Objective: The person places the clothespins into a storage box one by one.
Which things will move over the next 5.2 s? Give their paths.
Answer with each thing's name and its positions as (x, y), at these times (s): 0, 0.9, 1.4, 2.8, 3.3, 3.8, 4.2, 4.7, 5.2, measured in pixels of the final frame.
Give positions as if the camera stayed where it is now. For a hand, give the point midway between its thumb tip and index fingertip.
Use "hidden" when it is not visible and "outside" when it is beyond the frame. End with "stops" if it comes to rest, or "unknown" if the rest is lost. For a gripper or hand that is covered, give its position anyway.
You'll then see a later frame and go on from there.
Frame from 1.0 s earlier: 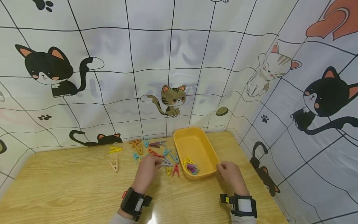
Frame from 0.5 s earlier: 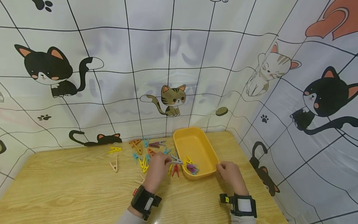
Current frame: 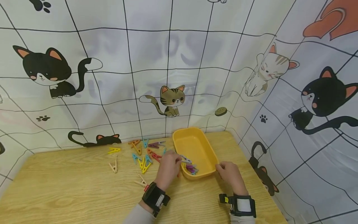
beige clothespin: (142, 182) (142, 182) hidden (142, 180) (150, 176) (158, 170) (166, 163) (176, 159) (181, 156)
left hand: (184, 161) (170, 163) (154, 164) (138, 173) (142, 175) (151, 169) (159, 164) (170, 161) (177, 159)

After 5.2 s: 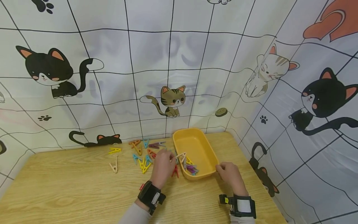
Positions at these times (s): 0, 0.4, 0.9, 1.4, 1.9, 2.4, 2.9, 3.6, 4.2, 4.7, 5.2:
beige clothespin: (181, 157) (185, 154) (189, 154) stops
blue clothespin: (148, 159) (148, 159) (148, 159) (148, 159) hidden hidden hidden (149, 156) (160, 149) (172, 150) (182, 152)
left hand: (177, 159) (181, 157) (181, 159) (169, 159) (158, 162) (154, 163) (152, 164) (149, 163) (162, 160) (173, 160) (182, 160)

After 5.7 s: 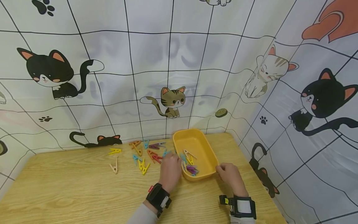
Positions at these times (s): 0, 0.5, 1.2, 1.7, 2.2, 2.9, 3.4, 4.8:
left hand: (183, 160) (171, 161) (153, 164) (151, 165) (151, 165) (161, 161) (178, 158) (184, 162)

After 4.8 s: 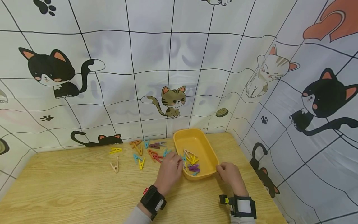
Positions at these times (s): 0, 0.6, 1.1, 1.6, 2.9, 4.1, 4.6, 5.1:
blue clothespin: (137, 157) (137, 157) (138, 157) (138, 157) (139, 153) (173, 153) (185, 160) (194, 171)
left hand: (185, 162) (163, 158) (146, 159) (138, 162) (137, 161) (171, 162) (184, 168) (183, 169)

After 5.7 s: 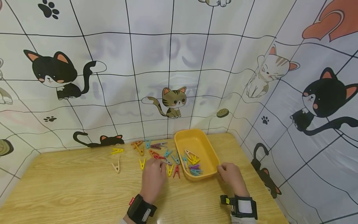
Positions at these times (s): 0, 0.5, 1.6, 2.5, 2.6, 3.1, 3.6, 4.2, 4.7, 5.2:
yellow clothespin: (142, 164) (142, 164) (142, 164) (144, 160) (145, 160) (158, 159) (173, 156) (187, 163) stops
left hand: (166, 166) (152, 159) (139, 160) (140, 160) (141, 160) (153, 158) (169, 158) (182, 161) (185, 161) (178, 162)

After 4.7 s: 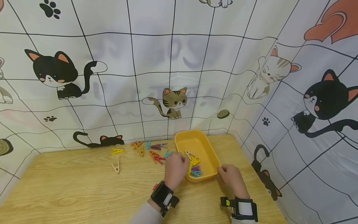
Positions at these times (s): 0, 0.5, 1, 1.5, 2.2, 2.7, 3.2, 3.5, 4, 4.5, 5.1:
yellow clothespin: (170, 172) (170, 172) (170, 172) (170, 172) (170, 171) (169, 171) (178, 165) (183, 166) (189, 165) (194, 164) (194, 164)
left hand: (186, 162) (178, 163) (168, 165) (165, 165) (167, 167) (166, 166) (171, 163) (177, 163) (183, 163) (177, 164) (173, 170)

